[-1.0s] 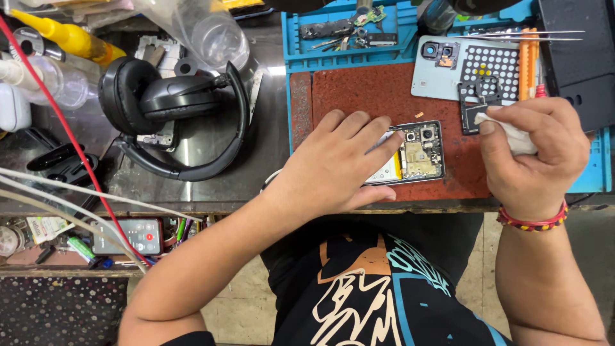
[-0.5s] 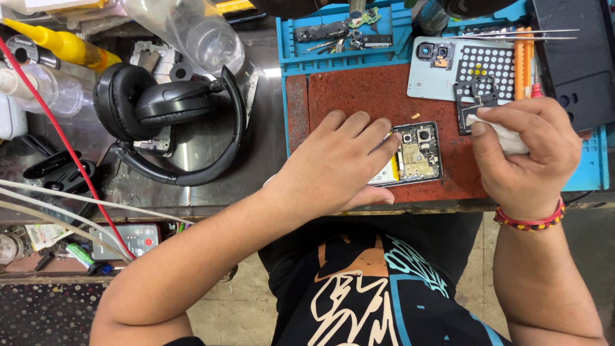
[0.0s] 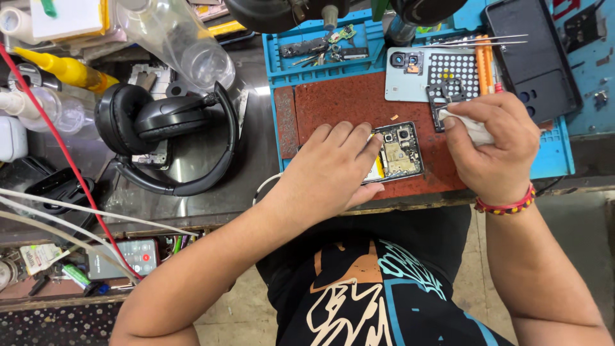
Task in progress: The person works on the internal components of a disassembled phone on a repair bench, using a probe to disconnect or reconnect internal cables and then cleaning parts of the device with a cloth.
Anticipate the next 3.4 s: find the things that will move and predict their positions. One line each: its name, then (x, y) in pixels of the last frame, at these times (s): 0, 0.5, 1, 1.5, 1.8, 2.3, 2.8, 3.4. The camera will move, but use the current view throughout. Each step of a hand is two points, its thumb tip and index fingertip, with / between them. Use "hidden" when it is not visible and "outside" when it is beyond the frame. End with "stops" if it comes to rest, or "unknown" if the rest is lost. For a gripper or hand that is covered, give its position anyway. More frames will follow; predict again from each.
white cleaning cloth: (473, 129) (488, 118) (486, 124) (474, 124) (455, 138) (455, 139) (440, 109) (439, 139)
left hand: (378, 191)/(375, 137) (377, 193)/(375, 141) (375, 207)/(368, 161) (356, 237)/(356, 211) (396, 278)/(407, 260) (392, 269)/(397, 253) (375, 264)/(383, 249) (368, 237)/(374, 218)
right hand: (454, 118)/(458, 111) (474, 110)/(480, 94) (467, 111)/(475, 103) (459, 119)/(467, 106) (442, 124)/(440, 120) (441, 127)/(435, 120) (442, 130)/(437, 126) (437, 135)/(432, 131)

